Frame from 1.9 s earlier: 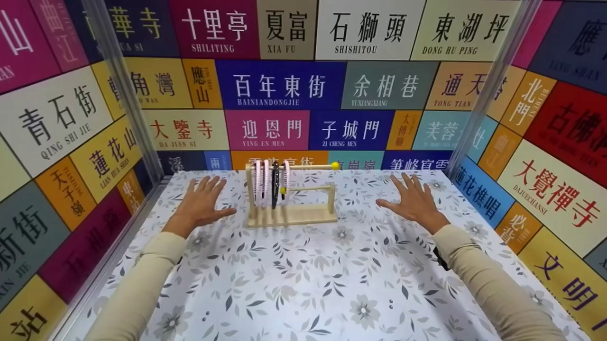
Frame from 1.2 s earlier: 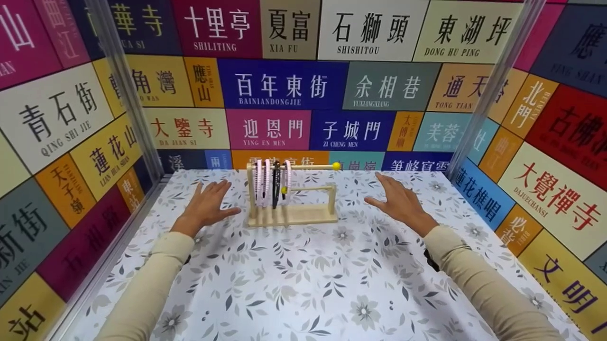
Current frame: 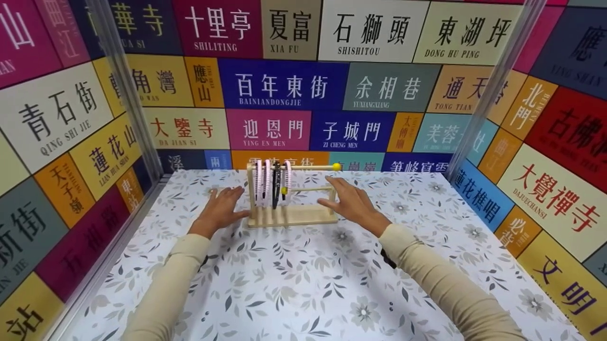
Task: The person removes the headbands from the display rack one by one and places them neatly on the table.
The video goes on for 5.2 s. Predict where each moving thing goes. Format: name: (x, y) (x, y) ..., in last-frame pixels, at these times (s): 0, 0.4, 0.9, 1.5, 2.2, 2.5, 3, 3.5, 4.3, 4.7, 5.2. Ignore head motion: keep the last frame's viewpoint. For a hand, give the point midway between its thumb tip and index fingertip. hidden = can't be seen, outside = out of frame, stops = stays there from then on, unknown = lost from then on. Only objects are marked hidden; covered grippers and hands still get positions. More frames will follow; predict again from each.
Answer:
light pink toothed headband: (288, 179) (288, 179) (288, 179) (288, 179) (289, 179) (288, 179) (289, 179) (291, 176) (301, 166) (310, 161) (331, 155)
right hand: (327, 184) (318, 184) (306, 187) (297, 191) (294, 193) (292, 193) (298, 192) (301, 188) (310, 179) (319, 175) (340, 168)

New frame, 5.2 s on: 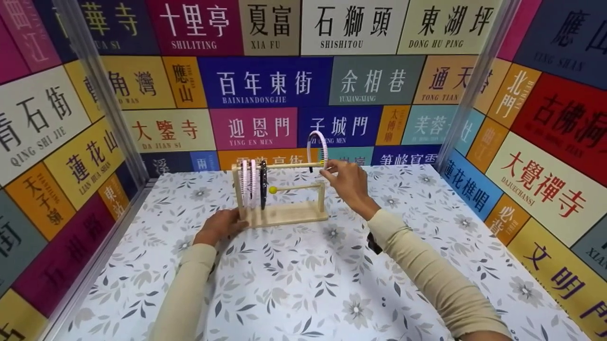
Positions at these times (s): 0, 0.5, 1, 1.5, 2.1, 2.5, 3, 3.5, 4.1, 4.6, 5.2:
light pink toothed headband: (318, 152) (338, 151) (344, 166) (346, 185) (344, 195) (347, 196) (347, 199) (346, 205) stops
right hand: (327, 165) (347, 163) (360, 173) (367, 186) (364, 194) (367, 193) (371, 194) (370, 196) (369, 196) (366, 189) (355, 184)

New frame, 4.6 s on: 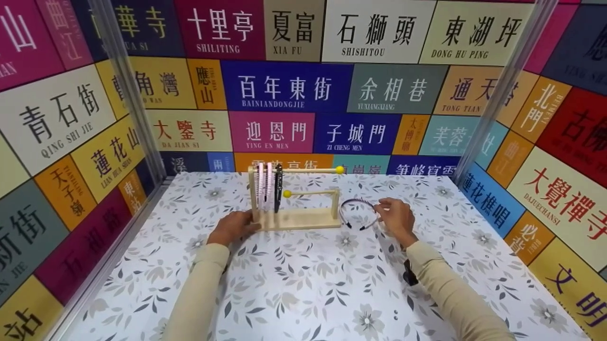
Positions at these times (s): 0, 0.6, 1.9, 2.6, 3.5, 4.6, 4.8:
right hand: (381, 198) (370, 192) (337, 185) (307, 189) (287, 194) (289, 191) (290, 189)

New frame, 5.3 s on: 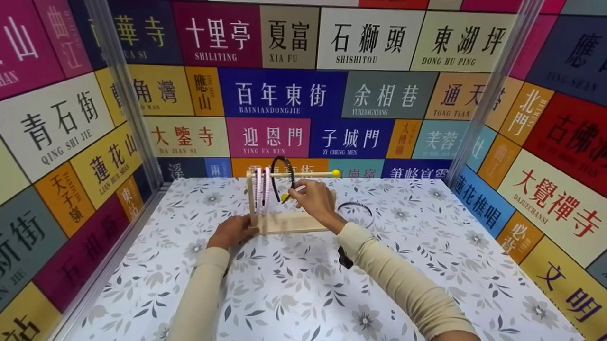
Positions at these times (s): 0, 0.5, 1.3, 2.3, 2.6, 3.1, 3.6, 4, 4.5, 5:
black toothed headband: (283, 179) (289, 174) (307, 169) (335, 165) (344, 165) (358, 173) (378, 190) (392, 202) (396, 215) (394, 218)
right hand: (295, 185) (303, 180) (323, 175) (351, 172) (359, 171) (374, 179) (395, 194) (411, 205) (413, 217) (413, 219)

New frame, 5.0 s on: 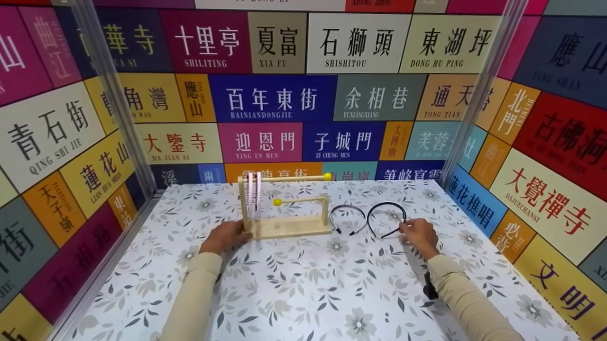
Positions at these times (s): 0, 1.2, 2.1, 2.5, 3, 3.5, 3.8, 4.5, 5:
right hand: (406, 220) (402, 215) (361, 202) (345, 197) (325, 195) (309, 194) (296, 197) (270, 199) (263, 201)

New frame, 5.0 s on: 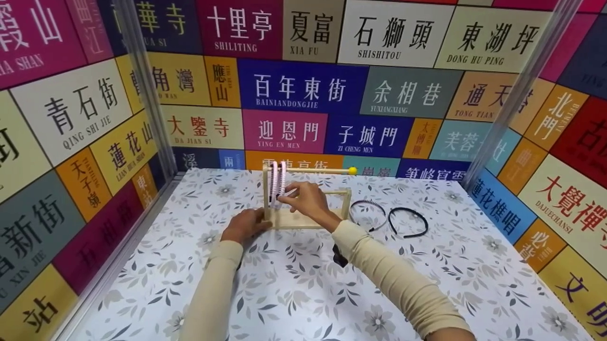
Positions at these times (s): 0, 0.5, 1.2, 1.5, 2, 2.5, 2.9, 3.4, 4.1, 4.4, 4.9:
pink toothed headband: (282, 183) (283, 180) (299, 166) (316, 157) (353, 150) (384, 165) (385, 193) (373, 228) (370, 241) (369, 248) (369, 248)
right hand: (287, 191) (291, 190) (312, 177) (330, 170) (367, 165) (402, 176) (407, 201) (400, 231) (398, 241) (397, 244) (399, 247)

